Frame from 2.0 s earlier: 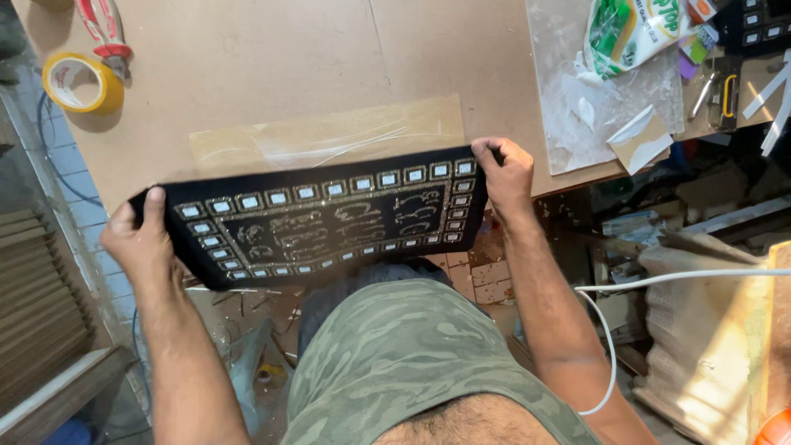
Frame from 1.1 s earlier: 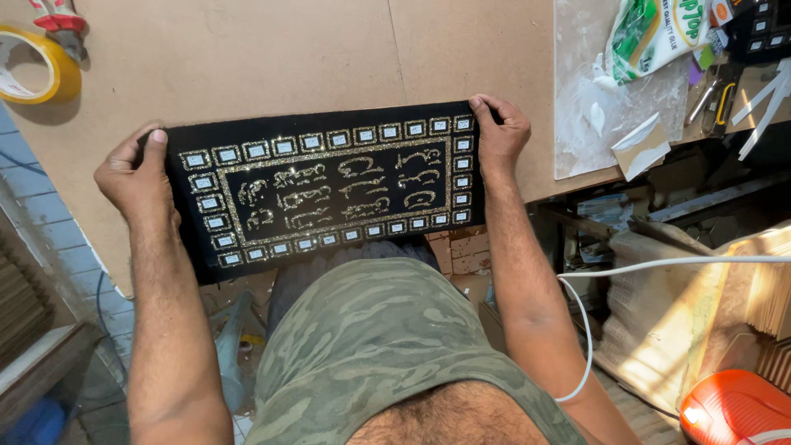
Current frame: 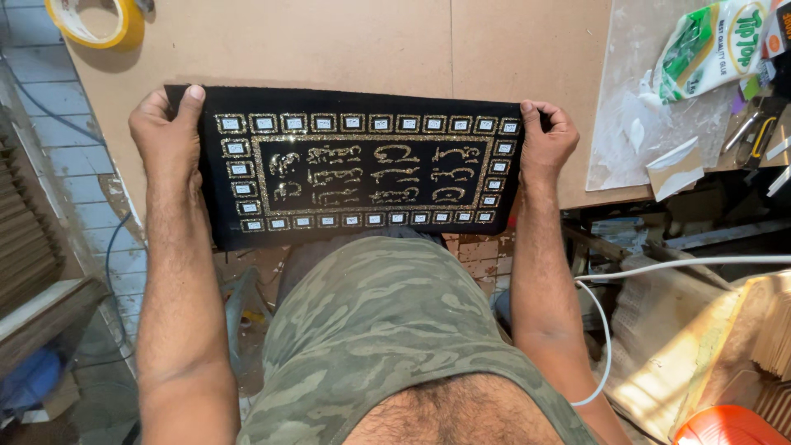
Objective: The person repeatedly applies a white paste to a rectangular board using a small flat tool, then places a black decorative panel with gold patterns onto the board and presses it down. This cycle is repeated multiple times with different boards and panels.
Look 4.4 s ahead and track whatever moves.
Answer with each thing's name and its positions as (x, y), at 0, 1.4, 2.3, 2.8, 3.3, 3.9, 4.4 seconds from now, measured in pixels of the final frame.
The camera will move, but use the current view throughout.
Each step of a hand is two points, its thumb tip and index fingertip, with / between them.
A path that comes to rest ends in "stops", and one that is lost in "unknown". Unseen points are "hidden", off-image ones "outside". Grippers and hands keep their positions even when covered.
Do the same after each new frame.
black panel with gold patterns: (361, 168) (355, 156) (359, 129) stops
left hand: (197, 89)/(198, 90) (211, 148)/(201, 143) (152, 111)/(160, 98) (136, 102)/(170, 92) (108, 83)/(176, 76) (114, 109)/(174, 81) (286, 144)/(241, 99)
right hand: (527, 102)/(529, 107) (515, 150)/(517, 148) (583, 122)/(553, 118) (563, 111)/(533, 103) (575, 111)/(534, 105) (564, 118)/(533, 113) (468, 147)/(498, 117)

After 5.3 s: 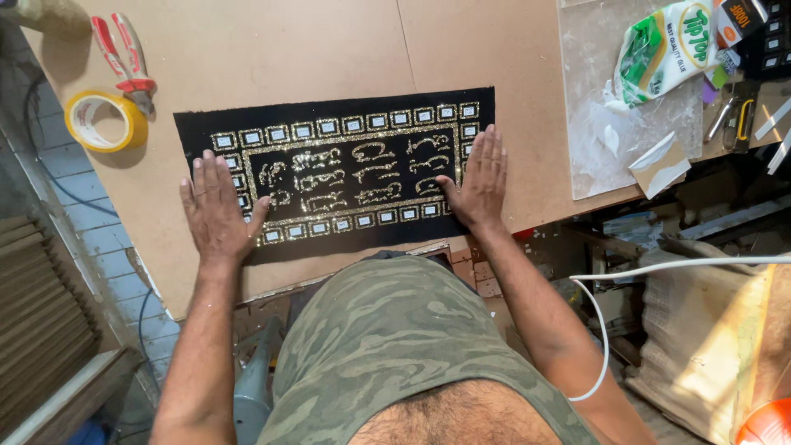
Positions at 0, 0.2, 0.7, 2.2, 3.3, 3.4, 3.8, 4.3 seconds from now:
black panel with gold patterns: (341, 176) (340, 178) (340, 175) (379, 237) (710, 233) outside outside outside
left hand: (272, 197)/(224, 155) (292, 192)/(239, 155) (282, 172)/(237, 124) (309, 292)/(279, 276) (657, 235)/(644, 196) (742, 238)/(731, 207) (765, 299)/(761, 294) (678, 244)/(667, 239)
right hand: (437, 177)/(484, 131) (402, 181)/(448, 126) (427, 141)/(469, 87) (463, 290)/(472, 255) (722, 353)/(708, 335) (776, 388)/(768, 367) outside outside

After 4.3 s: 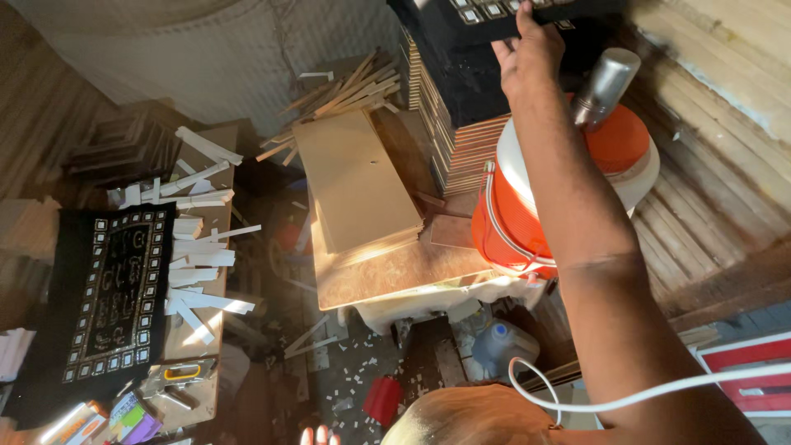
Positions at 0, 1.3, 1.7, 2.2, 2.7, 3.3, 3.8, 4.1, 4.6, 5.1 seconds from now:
left hand: (295, 429)/(306, 410) outside outside outside outside outside outside outside outside outside

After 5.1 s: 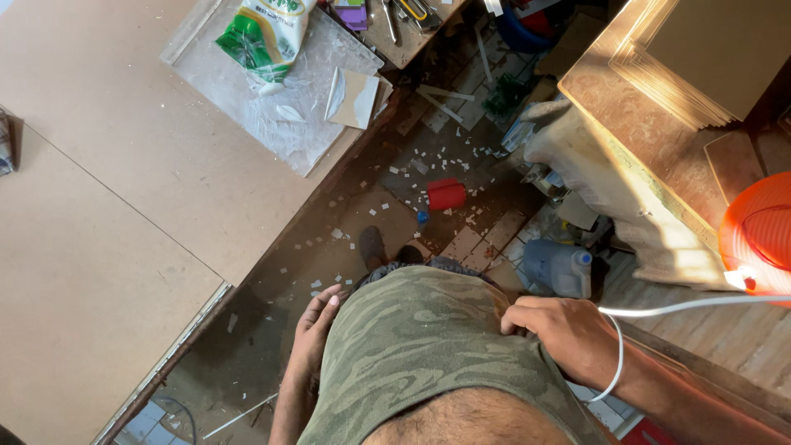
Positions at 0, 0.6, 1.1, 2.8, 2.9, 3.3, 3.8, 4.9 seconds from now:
rectangular tan board: (722, 44) (722, 44) (722, 44) outside outside (444, 30) (129, 286) (160, 267)
small flat glue spreader card: (352, 98) (352, 98) (352, 98) (352, 98) (352, 98) (352, 98) (352, 98) (283, 128)
right hand: (521, 339)/(507, 327) (535, 352)/(521, 353) (532, 348)/(518, 337) (670, 76)/(667, 82) (649, 67)/(650, 66) (504, 102)/(515, 106) (332, 111)/(351, 107) (305, 129)/(286, 122)

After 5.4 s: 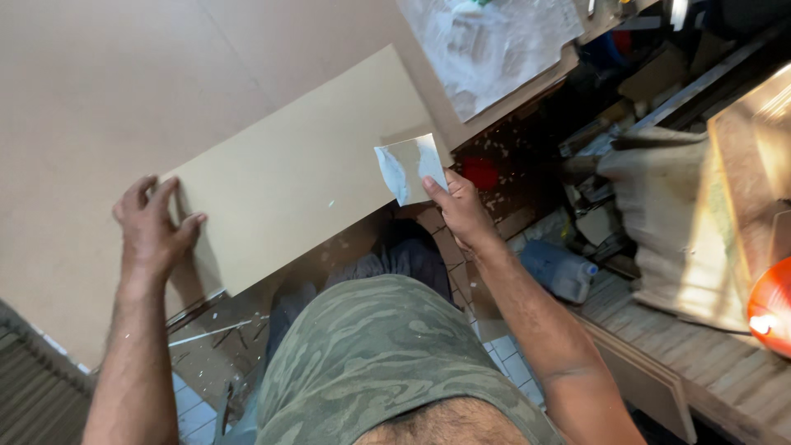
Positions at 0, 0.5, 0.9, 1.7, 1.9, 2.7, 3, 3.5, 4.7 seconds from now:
rectangular tan board: (309, 167) (301, 180) (296, 192) (202, 185) (175, 173) (189, 168) (189, 168) (192, 173) (272, 182)
small flat glue spreader card: (412, 169) (290, 278) (278, 246) (357, 255) (326, 252) (249, 302) (274, 197) (329, 257) (328, 267)
left hand: (207, 220)/(176, 181) (209, 230)/(176, 187) (207, 236)/(172, 191) (214, 286)/(210, 293) (197, 268)/(177, 254) (201, 257)/(167, 211) (192, 251)/(165, 210) (211, 260)/(193, 229) (177, 276)/(117, 206)
right hand: (426, 179)/(417, 176) (310, 287)/(286, 276) (292, 269)/(282, 257) (359, 272)/(359, 256) (332, 272)/(335, 260) (276, 309)/(266, 299) (263, 217)/(270, 211) (337, 272)/(337, 264) (353, 264)/(339, 255)

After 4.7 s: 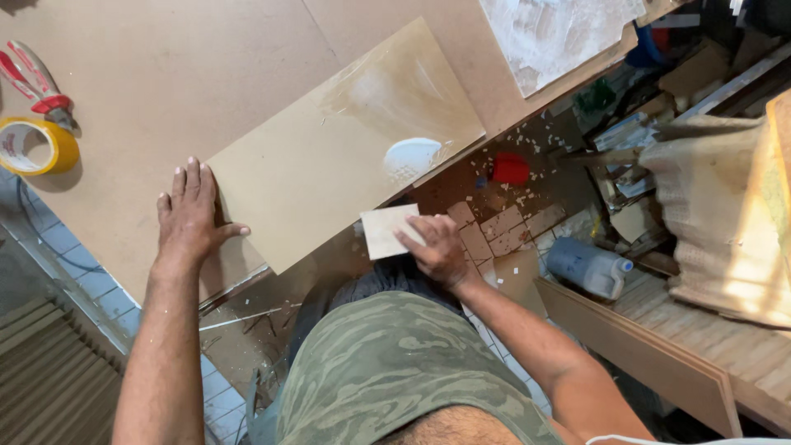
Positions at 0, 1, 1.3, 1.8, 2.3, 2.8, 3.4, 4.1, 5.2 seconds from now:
rectangular tan board: (346, 146) (321, 156) (321, 156) (321, 156) (321, 156) (263, 141) (263, 136) (263, 136) (321, 150)
small flat glue spreader card: (392, 231) (254, 287) (412, 101) (270, 258) (322, 261) (388, 221) (324, 285) (318, 190) (449, 136)
left hand: (251, 234)/(203, 163) (251, 239)/(206, 166) (231, 215)/(205, 165) (233, 215)/(207, 165) (233, 219)/(206, 173) (280, 254)/(282, 256) (264, 226)/(234, 184) (251, 222)/(231, 185) (281, 258)/(220, 226)
right hand: (417, 229)/(405, 219) (288, 284)/(276, 274) (405, 110)/(408, 103) (287, 261)/(280, 253) (332, 270)/(331, 258) (396, 233)/(393, 225) (349, 282)/(324, 278) (319, 210)/(323, 206) (464, 145)/(460, 139)

